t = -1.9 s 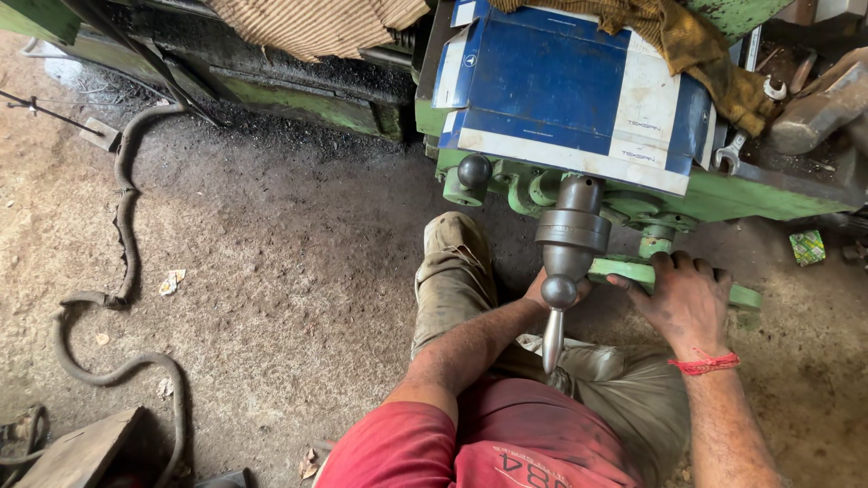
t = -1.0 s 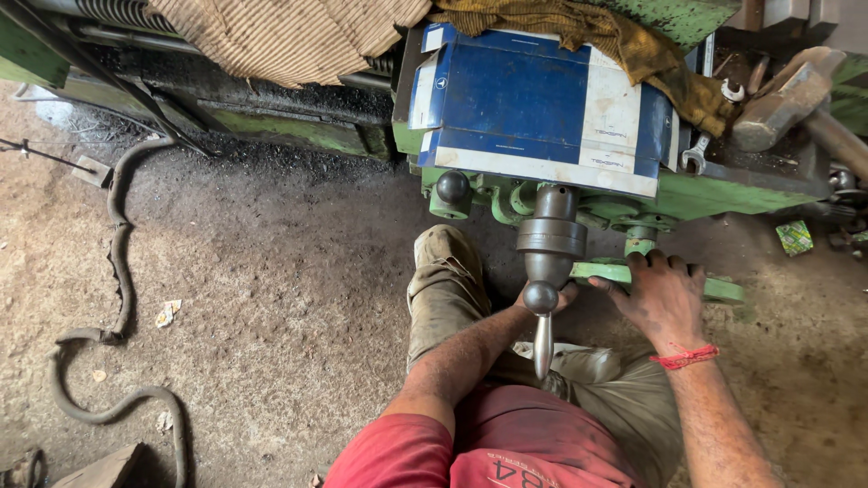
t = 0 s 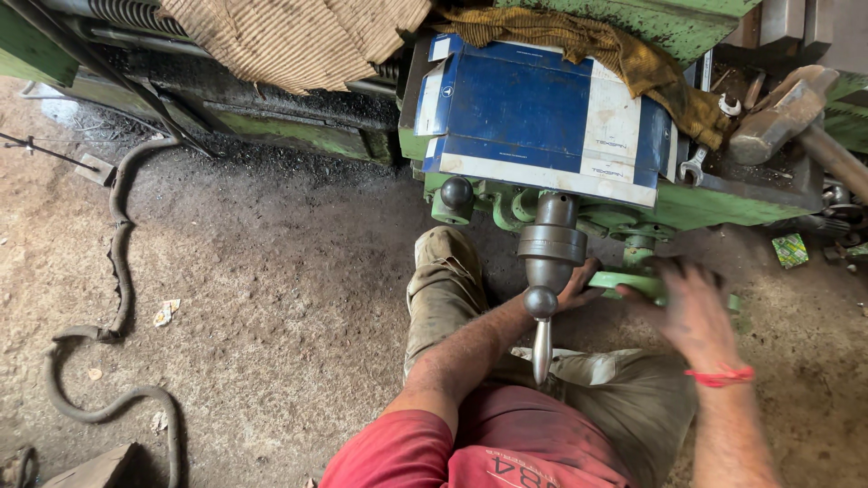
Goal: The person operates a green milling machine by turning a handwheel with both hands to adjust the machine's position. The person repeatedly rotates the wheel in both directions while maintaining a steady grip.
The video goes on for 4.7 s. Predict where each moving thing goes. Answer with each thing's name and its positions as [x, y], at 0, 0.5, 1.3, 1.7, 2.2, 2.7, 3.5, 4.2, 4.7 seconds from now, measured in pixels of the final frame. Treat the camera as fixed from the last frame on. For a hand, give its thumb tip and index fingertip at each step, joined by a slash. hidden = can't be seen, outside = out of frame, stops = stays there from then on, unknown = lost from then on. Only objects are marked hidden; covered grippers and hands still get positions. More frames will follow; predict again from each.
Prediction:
green handwheel: [660, 289] [659, 288] [650, 288] [635, 289] [633, 287] [643, 292] [657, 295] stops
left hand: [599, 290]/[598, 268] [594, 288]/[590, 268] [587, 285]/[584, 261] [574, 288]/[568, 255] [561, 279]/[558, 260] [570, 283]/[564, 270] [591, 289]/[586, 271] stops
right hand: [621, 294]/[649, 263] [642, 297]/[670, 275] [629, 297]/[663, 277] [621, 297]/[657, 275] [607, 293]/[651, 275] [610, 297]/[652, 278] [618, 298]/[639, 280] [603, 292]/[632, 289] [597, 291]/[633, 293]

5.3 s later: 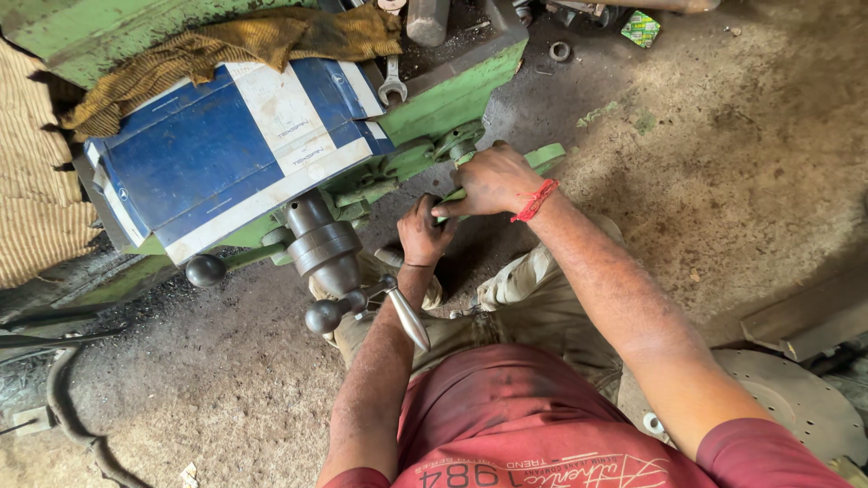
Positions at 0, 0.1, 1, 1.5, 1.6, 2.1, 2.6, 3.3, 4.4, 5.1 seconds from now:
left hand: [455, 215]/[437, 202] [454, 215]/[437, 202] [456, 211]/[440, 200] [460, 204]/[444, 196] [460, 207]/[443, 195] [481, 191]/[463, 180] [479, 193]/[461, 180] [476, 193]/[460, 180] [470, 201]/[453, 189] [465, 205]/[449, 192]
right hand: [442, 219]/[476, 194] [442, 219]/[475, 194] [482, 194]/[494, 151] [479, 197]/[497, 153] [479, 195]/[499, 152] [480, 194]/[505, 152] [477, 196]/[500, 154] [474, 198]/[498, 154] [464, 209]/[492, 166] [461, 213]/[489, 171]

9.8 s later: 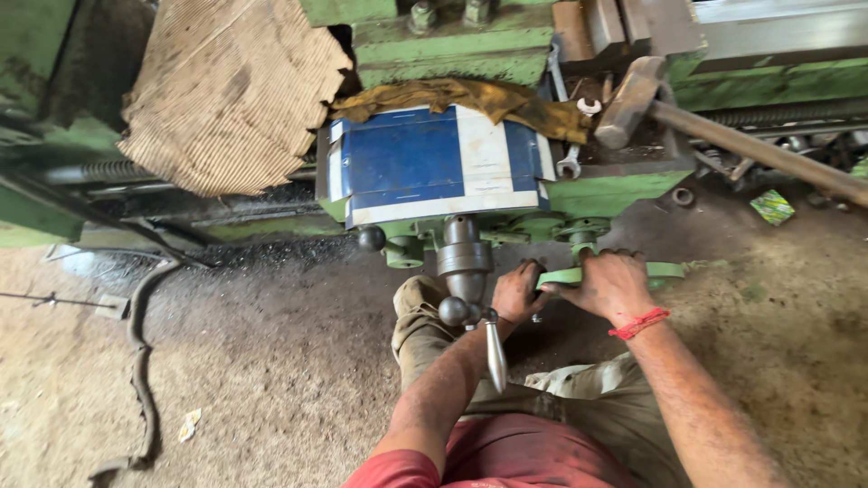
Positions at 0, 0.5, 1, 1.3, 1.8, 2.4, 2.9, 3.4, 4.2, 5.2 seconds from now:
green handwheel: [609, 275] [608, 274] [613, 275] [612, 275] [608, 278] [614, 278] [607, 279] [607, 280] [596, 280] [590, 277]
left hand: [549, 289]/[540, 271] [548, 291]/[540, 272] [554, 293]/[544, 268] [556, 290]/[547, 268] [554, 291]/[544, 269] [565, 299]/[552, 276] [554, 291]/[545, 272] [557, 290]/[544, 271] [545, 287]/[532, 272] [533, 288]/[526, 264]
right hand: [545, 291]/[585, 267] [545, 292]/[588, 271] [548, 295]/[595, 271] [571, 299]/[595, 264] [585, 290]/[614, 270] [563, 297]/[598, 279] [558, 296]/[595, 276] [556, 295]/[595, 271] [543, 299]/[583, 279] [532, 297]/[570, 281]

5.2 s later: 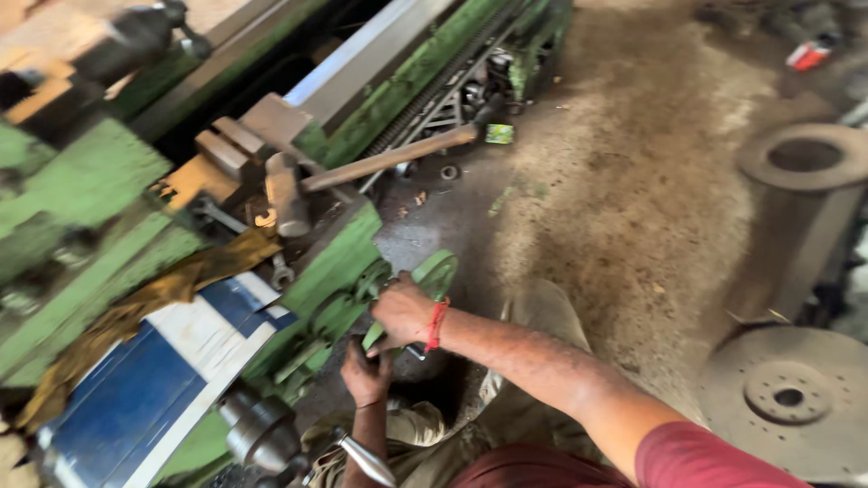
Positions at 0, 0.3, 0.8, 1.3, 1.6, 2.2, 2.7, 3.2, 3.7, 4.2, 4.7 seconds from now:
left hand: [386, 344]/[365, 332] [385, 345]/[359, 331] [381, 346]/[365, 339] [380, 346]/[360, 336] [381, 348]/[359, 336] [388, 340]/[362, 336] [397, 326]/[373, 317] [391, 330]/[372, 323] [398, 328]/[380, 323] stops
right hand: [379, 359]/[396, 317] [378, 359]/[395, 319] [380, 362]/[398, 326] [379, 362]/[396, 326] [378, 363]/[395, 326] [391, 338]/[412, 295] [389, 342]/[409, 296] [388, 343]/[402, 293] [396, 338]/[401, 290] stops

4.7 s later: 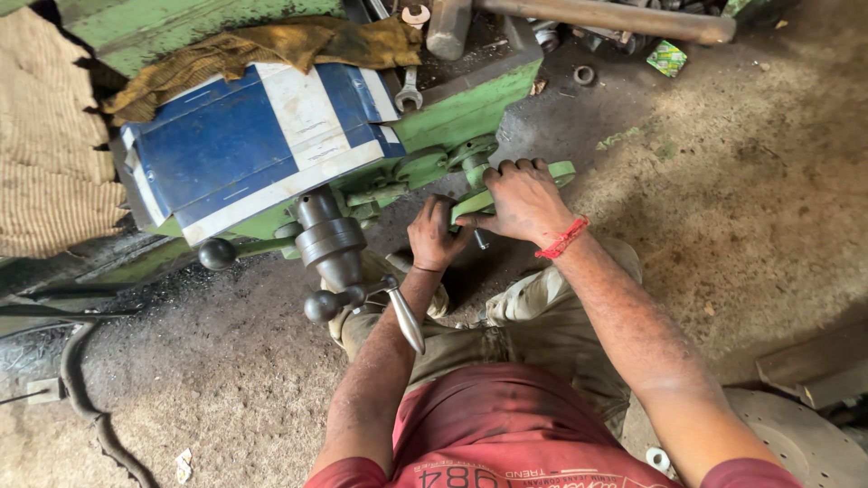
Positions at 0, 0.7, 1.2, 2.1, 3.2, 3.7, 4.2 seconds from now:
green handwheel: [510, 194] [514, 186] [513, 184] [501, 192] [501, 193] [453, 182] [474, 172]
left hand: [469, 219]/[453, 203] [474, 216]/[457, 200] [475, 215]/[456, 199] [433, 239]/[422, 225] [397, 255]/[409, 256] [454, 209]/[428, 177] [477, 195]/[454, 178]
right hand: [464, 228]/[495, 183] [465, 222]/[498, 182] [466, 219]/[495, 178] [461, 226]/[497, 194] [466, 223]/[506, 195] [432, 191]/[451, 155] [461, 189]/[478, 152]

